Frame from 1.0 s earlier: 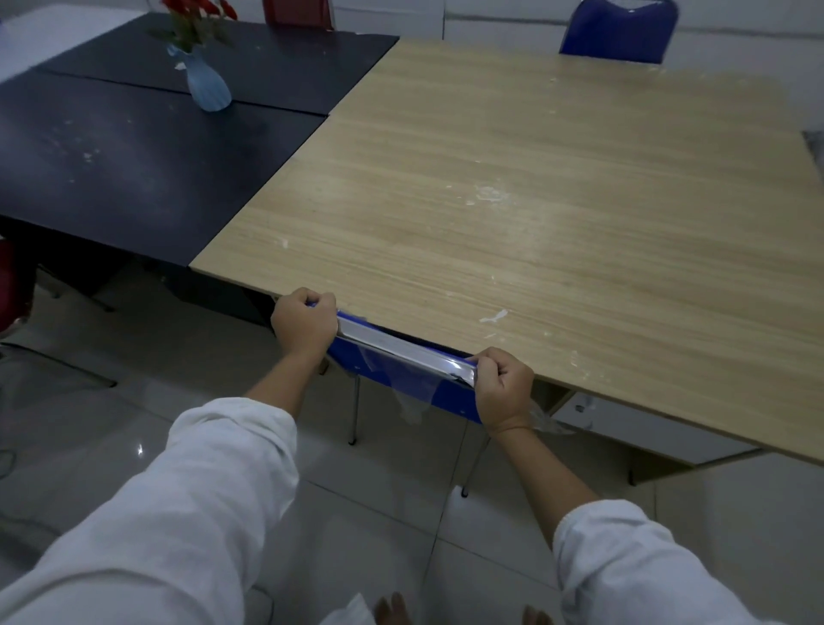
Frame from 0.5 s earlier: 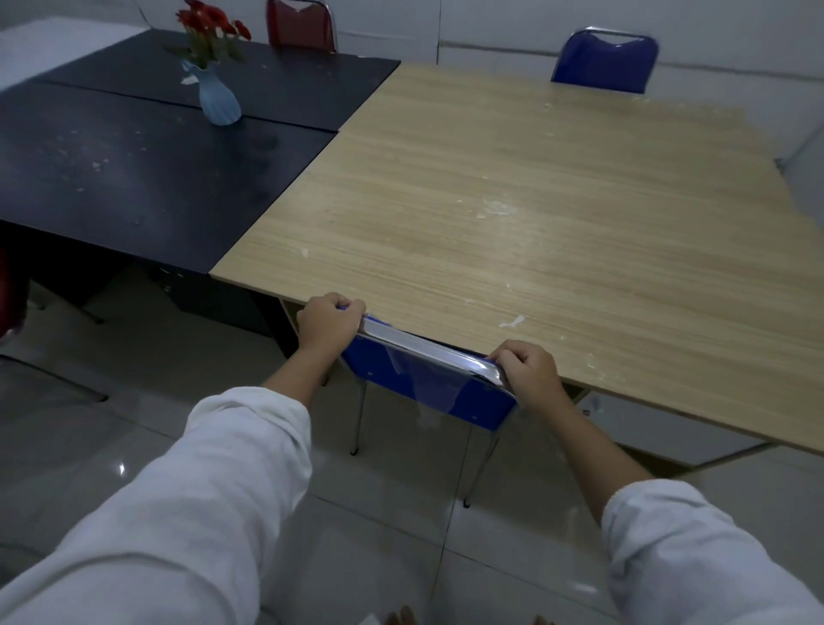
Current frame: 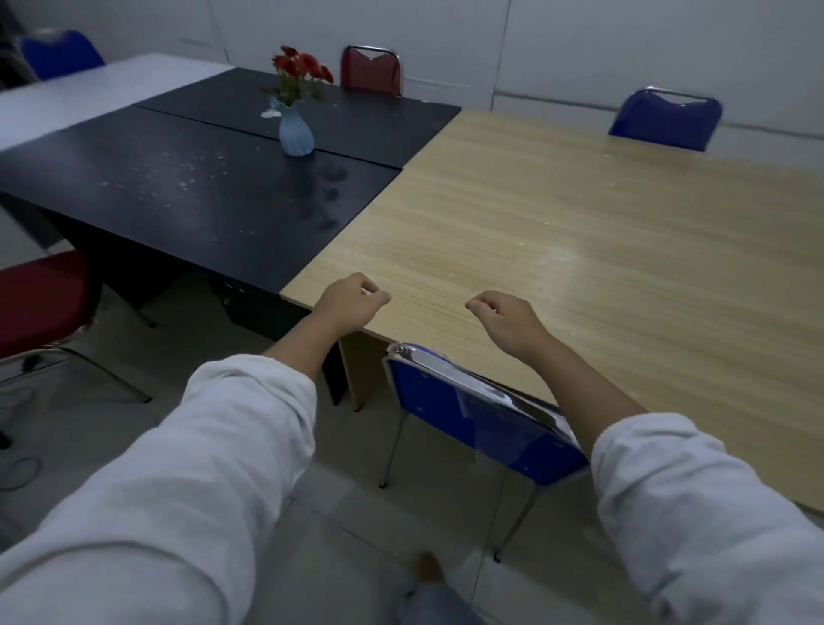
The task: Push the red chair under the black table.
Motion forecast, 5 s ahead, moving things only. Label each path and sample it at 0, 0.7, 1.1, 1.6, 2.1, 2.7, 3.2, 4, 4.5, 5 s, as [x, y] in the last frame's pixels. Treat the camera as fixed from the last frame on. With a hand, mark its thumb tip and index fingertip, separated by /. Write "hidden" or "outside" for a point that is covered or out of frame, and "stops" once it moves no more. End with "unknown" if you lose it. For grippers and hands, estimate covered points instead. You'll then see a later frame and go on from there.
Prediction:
red chair with chrome frame: [32, 307] [32, 307] [32, 307] [32, 307] [32, 307] [32, 307] outside outside outside outside
left hand: [389, 290]/[376, 290] [221, 218]/[212, 224] [101, 214]/[100, 222] outside outside outside outside outside outside outside
right hand: [472, 300]/[467, 311] [276, 212]/[283, 213] [150, 209]/[163, 209] [4, 210]/[23, 210] outside outside outside outside outside outside

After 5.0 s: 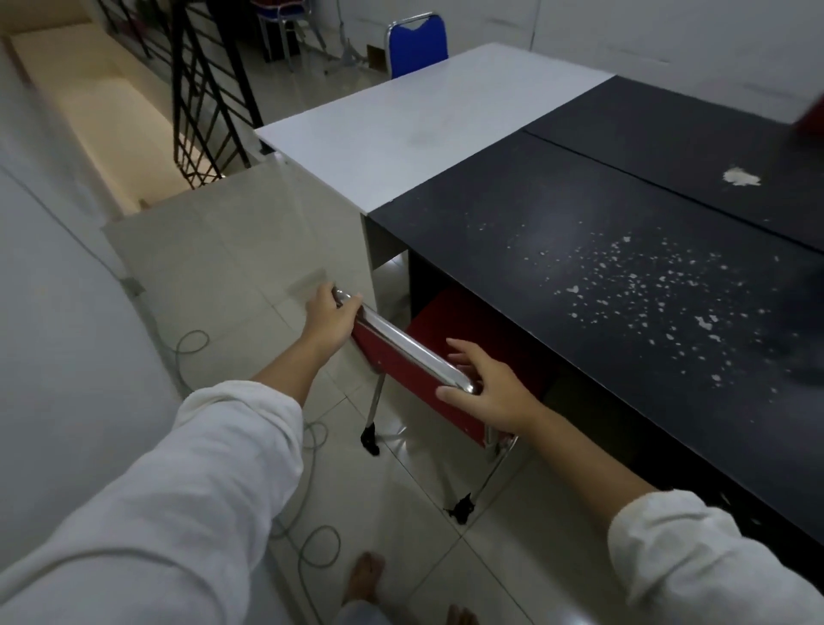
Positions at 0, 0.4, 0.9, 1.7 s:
red chair with chrome frame: [429, 374] [436, 379] [464, 375] [481, 353]
left hand: [359, 292]/[337, 286] [356, 289]/[355, 290] [397, 281]/[392, 282] [438, 251]/[439, 250]
right hand: [435, 393]/[445, 338] [438, 375]/[435, 342] [486, 371]/[474, 342] [543, 302]/[530, 342]

